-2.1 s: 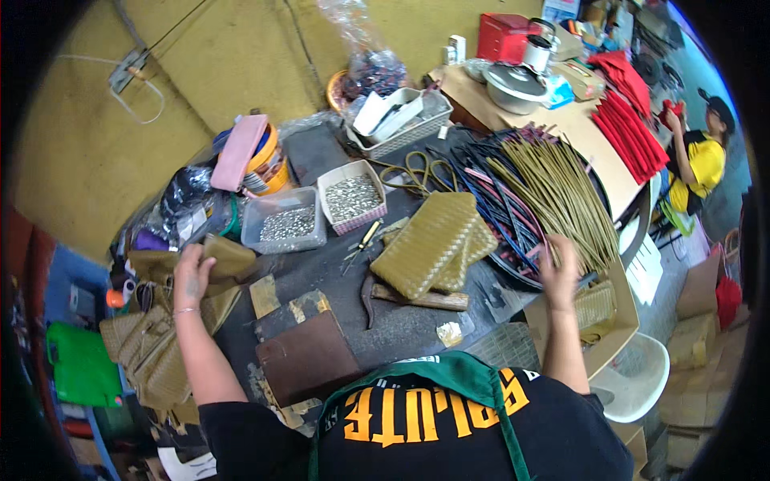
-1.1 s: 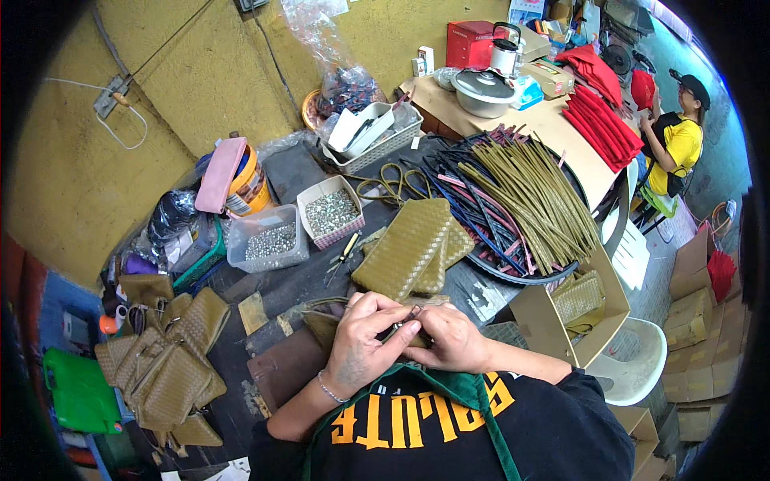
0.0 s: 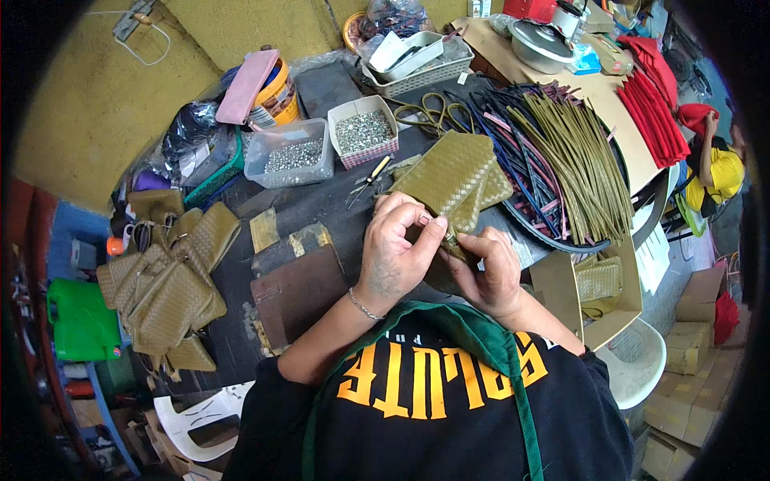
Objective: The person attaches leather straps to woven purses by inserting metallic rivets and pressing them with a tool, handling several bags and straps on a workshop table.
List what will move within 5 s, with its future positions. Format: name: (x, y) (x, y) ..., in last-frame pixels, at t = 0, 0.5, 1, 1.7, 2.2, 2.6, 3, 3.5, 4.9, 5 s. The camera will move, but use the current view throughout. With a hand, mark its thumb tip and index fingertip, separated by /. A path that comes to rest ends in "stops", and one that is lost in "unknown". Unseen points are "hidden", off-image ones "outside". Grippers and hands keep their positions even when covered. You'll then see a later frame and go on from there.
olive woven purse: (440, 262) (443, 252) (350, 274) (410, 312) (409, 320) (413, 313) (409, 313) (435, 306) (410, 299) (410, 299)
olive leather strap: hidden hidden hidden hidden hidden hidden hidden (503, 184) (467, 254) (464, 255)
left hand: (439, 220)/(426, 227) (418, 218)/(403, 225) (391, 148)/(398, 163) (436, 247)/(447, 266) (439, 274)/(440, 288) (444, 271)/(446, 286) (442, 276)/(448, 279) (468, 259)/(476, 255) (421, 220)/(404, 183) (423, 220)/(406, 184)
right hand: (450, 255)/(465, 240) (458, 256)/(483, 251) (381, 341)/(383, 319) (453, 253)/(454, 262) (500, 215)/(504, 215) (566, 194)/(576, 192) (568, 193)/(575, 195) (502, 182)/(502, 183) (508, 290)/(500, 289) (502, 296)/(495, 289)

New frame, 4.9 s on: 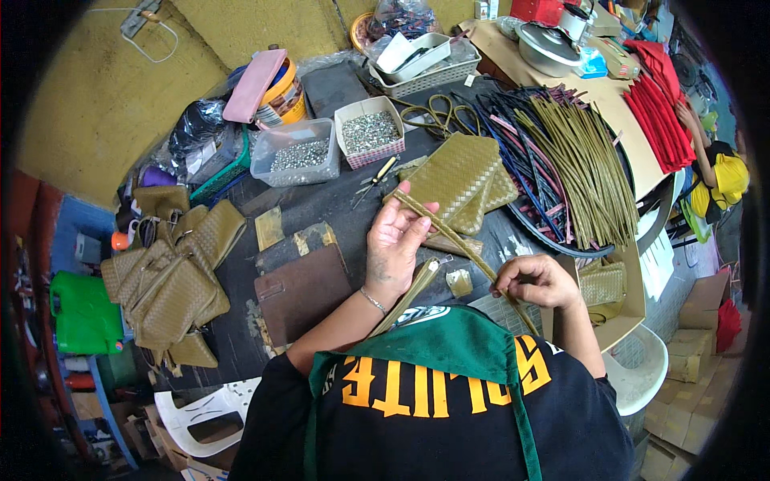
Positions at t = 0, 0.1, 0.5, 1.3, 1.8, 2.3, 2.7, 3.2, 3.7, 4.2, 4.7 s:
olive leather strap: (472, 254) (469, 255) (459, 244) (460, 226) (457, 223) (517, 243) (541, 238) (556, 229) (567, 219) (559, 226) (543, 223)
left hand: (427, 219)/(410, 182) (428, 219)/(412, 183) (415, 216)/(400, 185) (376, 208)/(361, 187) (378, 209)/(365, 189) (443, 269)/(442, 274) (451, 289)/(459, 286) (459, 308)/(470, 288) (458, 281)/(468, 265) (458, 288)/(474, 274) (460, 286)/(476, 269)
right hand: (512, 291)/(504, 290) (505, 297)/(499, 290) (517, 293)/(513, 281) (556, 258)/(550, 248) (553, 255)/(547, 247) (585, 198)/(593, 186) (604, 168)/(608, 160) (603, 154)/(615, 148) (605, 155)/(616, 140) (611, 151)/(618, 135) (584, 149)/(605, 132)

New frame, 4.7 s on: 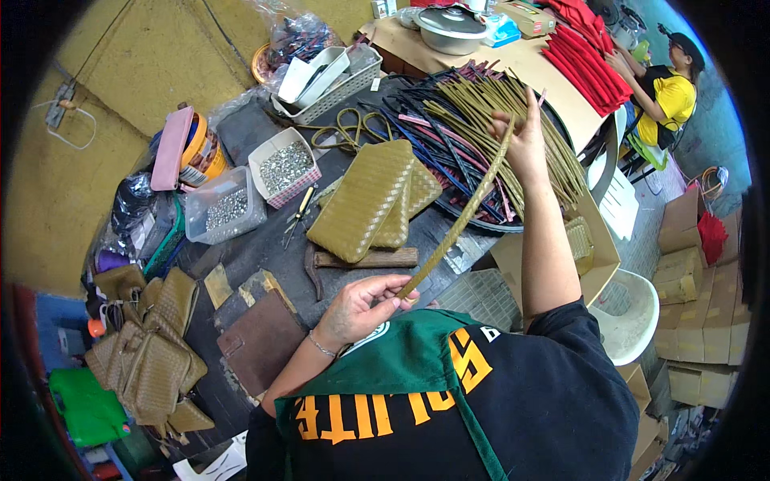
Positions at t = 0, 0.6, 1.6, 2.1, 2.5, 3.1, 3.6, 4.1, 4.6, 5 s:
olive leather strap: (469, 213) (415, 196) (435, 176) (439, 175) (442, 174) (418, 177) (420, 203) (405, 209) (400, 193) (372, 177)
left hand: (399, 301)/(410, 280) (397, 289)/(405, 262) (381, 280)/(377, 258) (383, 281)/(380, 259) (388, 285)/(385, 263) (378, 266)/(384, 254) (366, 287)/(361, 276) (368, 284)/(369, 281) (376, 285)/(376, 284) (369, 286)/(368, 289)
right hand: (499, 121)/(520, 96) (421, 225)/(415, 211) (443, 177)/(430, 156) (438, 177)/(428, 159) (448, 163)/(439, 150) (416, 205)/(404, 192) (412, 216)/(404, 213) (389, 247)/(387, 217) (378, 252)/(378, 222) (366, 258)/(357, 224)

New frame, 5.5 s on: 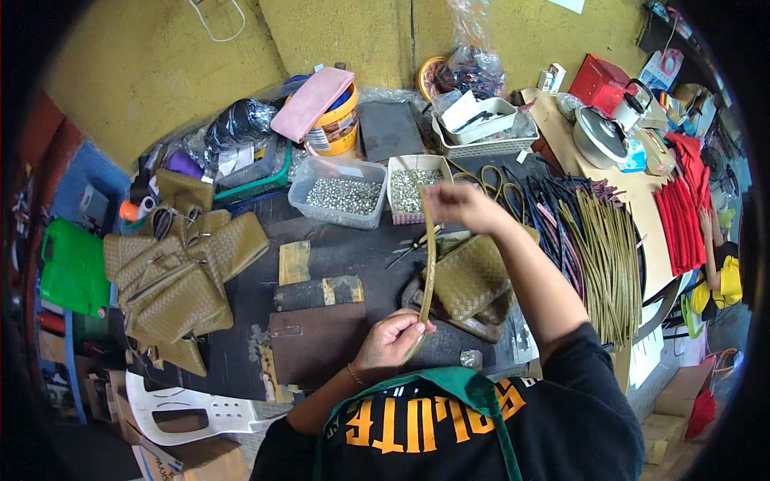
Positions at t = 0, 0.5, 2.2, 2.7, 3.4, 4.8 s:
olive leather strap: (431, 255) (431, 245) (486, 276) (521, 323) (568, 326) (519, 388)
left hand: (420, 326)/(429, 330) (422, 326)/(430, 332) (454, 339)/(452, 330) (480, 398)/(477, 384) (456, 364)/(455, 358) (435, 371)/(435, 363)
right hand: (435, 222)/(424, 207) (426, 204)/(426, 200) (463, 330)/(474, 320) (493, 258)/(499, 232) (500, 313)/(503, 300) (456, 370)/(469, 361)

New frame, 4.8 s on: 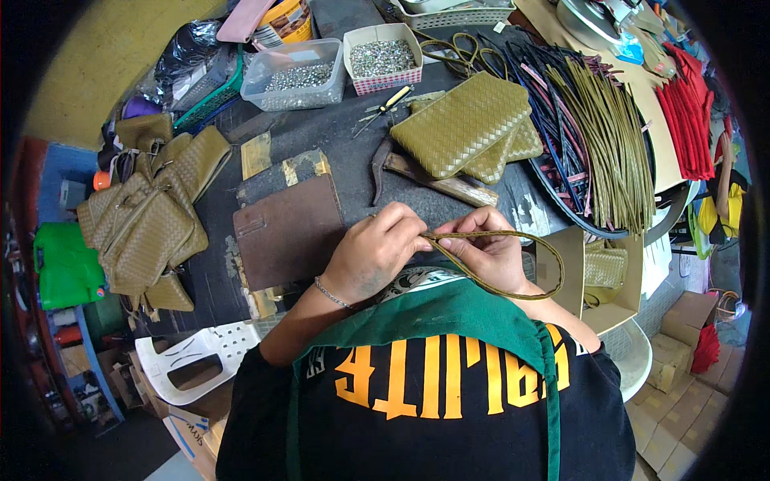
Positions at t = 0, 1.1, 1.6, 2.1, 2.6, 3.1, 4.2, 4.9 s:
olive leather strap: (529, 265) (534, 259) (531, 271) (545, 230) (537, 199) (452, 153) (539, 217) (565, 328)
small silver rivet cap: hidden hidden hidden hidden hidden hidden (419, 135) (498, 266)
left hand: (422, 247)/(419, 234) (426, 253)/(422, 244) (422, 251)/(421, 239) (437, 244)/(432, 231) (426, 246)/(417, 228) (372, 243)/(365, 229) (420, 257)/(415, 245) (477, 288)/(492, 280)
right hand: (446, 242)/(462, 230) (452, 239)/(461, 230) (446, 253)/(456, 233) (447, 236)/(467, 220) (434, 230)/(456, 206) (308, 87)/(306, 86) (417, 135)/(410, 132) (511, 282)/(503, 272)

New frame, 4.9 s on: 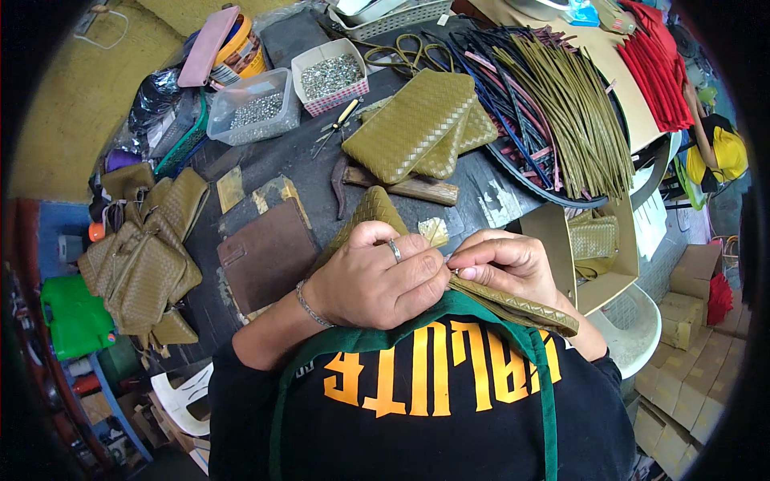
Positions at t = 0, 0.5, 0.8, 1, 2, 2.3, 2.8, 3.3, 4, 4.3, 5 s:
olive woven purse: (365, 219) (362, 218) (363, 219) (363, 218) (327, 257) (336, 250) (363, 280) (360, 282) (386, 240) (398, 222) (454, 154)
olive leather strap: (529, 310) (527, 310) (525, 312) (525, 301) (480, 127) (481, 136) (492, 155) (509, 167) (499, 165) (499, 158) outside
small silver rivet cap: (448, 259) (442, 265) (439, 261) (440, 260) hidden hidden hidden (421, 212) hidden hidden hidden
left hand: (430, 283)/(442, 273) (426, 282)/(436, 271) (430, 287)/(435, 272) (432, 280)/(432, 270) (430, 242)/(422, 204) (433, 243)/(425, 205) (418, 223)/(412, 216) (416, 223)/(406, 224) (419, 215)/(411, 223) (418, 228)/(394, 181) (401, 189)/(399, 154)
right hand: (464, 272)/(454, 263) (458, 274)/(448, 265) (457, 276)/(448, 266) (459, 282)/(449, 269) (415, 222)/(418, 215) (422, 219)/(418, 212) (442, 195)/(434, 184) (430, 214)/(423, 193) (430, 205)/(426, 190) (421, 208)/(417, 201) (495, 29)/(490, 28)

